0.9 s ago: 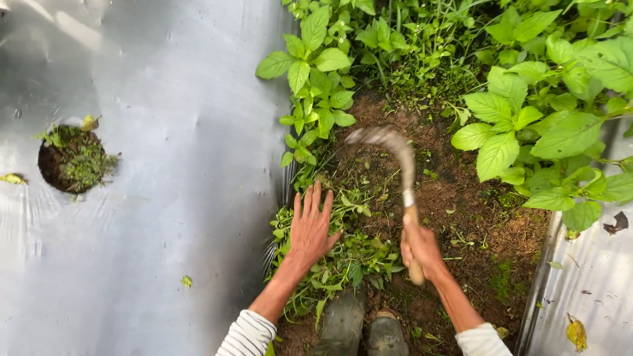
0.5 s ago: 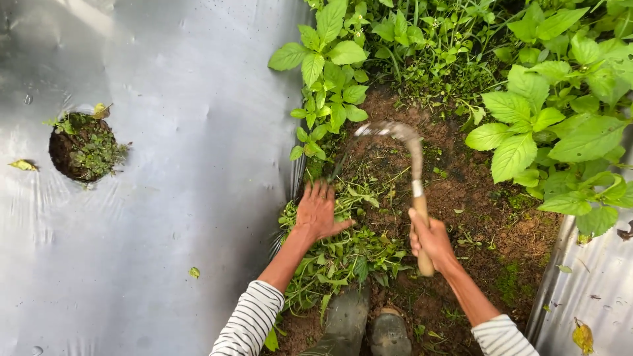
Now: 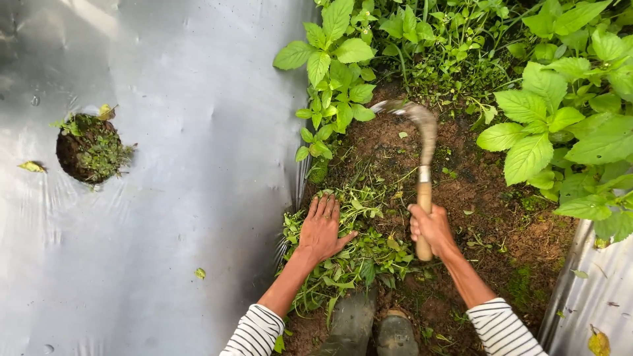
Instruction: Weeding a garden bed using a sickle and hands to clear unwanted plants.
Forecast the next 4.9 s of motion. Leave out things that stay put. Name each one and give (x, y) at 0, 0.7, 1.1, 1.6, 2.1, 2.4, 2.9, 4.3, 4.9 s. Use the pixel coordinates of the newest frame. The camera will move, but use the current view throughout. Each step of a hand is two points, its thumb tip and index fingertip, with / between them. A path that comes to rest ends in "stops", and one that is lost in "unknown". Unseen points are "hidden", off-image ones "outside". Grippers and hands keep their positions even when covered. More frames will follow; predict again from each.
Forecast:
sickle with wooden handle: (424, 174) (421, 189) (410, 214) (404, 206) (393, 216) (398, 219) (372, 230) (412, 187) (395, 190)
pile of cut weeds: (346, 247) (340, 255) (329, 242) stops
small weed sprig: (315, 143) (315, 143) (318, 157) (316, 171) (317, 172) (321, 187) hidden hidden hidden
left hand: (359, 235)/(337, 204) (361, 237)/(343, 202) (304, 160)/(309, 153) (309, 168)/(306, 171) (309, 167)/(306, 172) (312, 194)/(314, 193) (307, 175)/(307, 159) (309, 142)/(311, 135) (310, 143)/(311, 147)
right hand: (409, 206)/(411, 213) (405, 222)/(405, 228) (401, 241)/(403, 247) (382, 231)/(381, 238) (375, 243)/(375, 251) (378, 249)/(381, 252) (365, 266)/(367, 264) (388, 214)/(387, 216) (375, 217)/(373, 221)

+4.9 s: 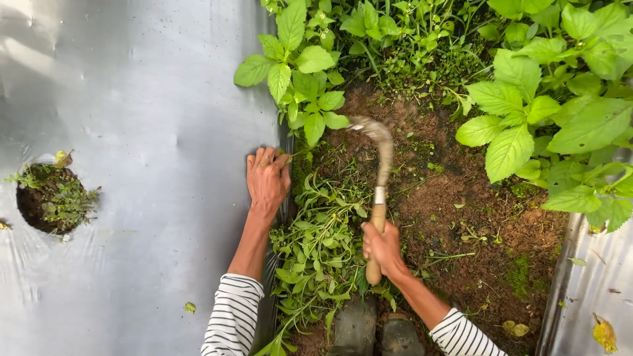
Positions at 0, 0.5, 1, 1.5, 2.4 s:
sickle with wooden handle: (380, 195) (391, 171) (405, 165) (378, 176) (371, 176)
broad-leaved weed plant: (316, 112) (316, 112) (292, 141) stops
left hand: (286, 158)/(288, 161) (303, 185)/(308, 182) (299, 156)/(300, 155) (293, 154)/(298, 147) (282, 162)/(295, 148)
right hand: (363, 226)/(362, 230) (367, 201)/(367, 205) (377, 193)/(377, 195) (364, 210)/(363, 212) (363, 212)/(367, 209)

